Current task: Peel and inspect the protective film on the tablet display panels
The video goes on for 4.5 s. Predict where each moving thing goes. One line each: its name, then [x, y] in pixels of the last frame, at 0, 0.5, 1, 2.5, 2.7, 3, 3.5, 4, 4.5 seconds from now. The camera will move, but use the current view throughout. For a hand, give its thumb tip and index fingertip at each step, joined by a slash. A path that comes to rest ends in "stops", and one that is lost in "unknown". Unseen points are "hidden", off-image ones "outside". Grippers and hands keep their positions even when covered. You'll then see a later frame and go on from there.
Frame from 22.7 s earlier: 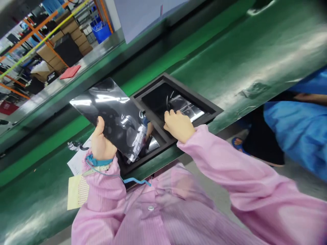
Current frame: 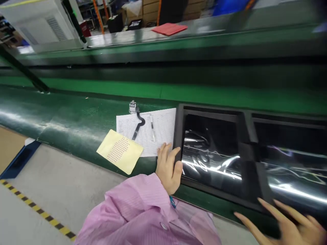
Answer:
black two-compartment foam tray: [251, 160] [206, 108] [183, 82] stops
black tablet display panel with film: [211, 150] [180, 106] [160, 78] stops
black tablet display panel with film: [296, 167] [233, 106] [204, 79] stops
left hand: [182, 164]/[181, 150] [194, 174]/[177, 152] [176, 157]/[173, 145] unknown

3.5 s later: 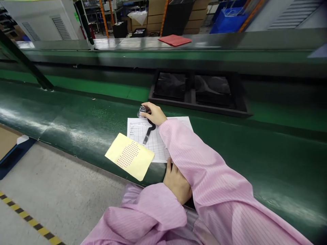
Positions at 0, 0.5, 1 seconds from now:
left hand: [191, 180]/[192, 165] [191, 182]/[196, 167] [195, 186]/[194, 172]
right hand: [139, 112]/[140, 105] [145, 114]/[143, 105] [149, 114]/[151, 100]

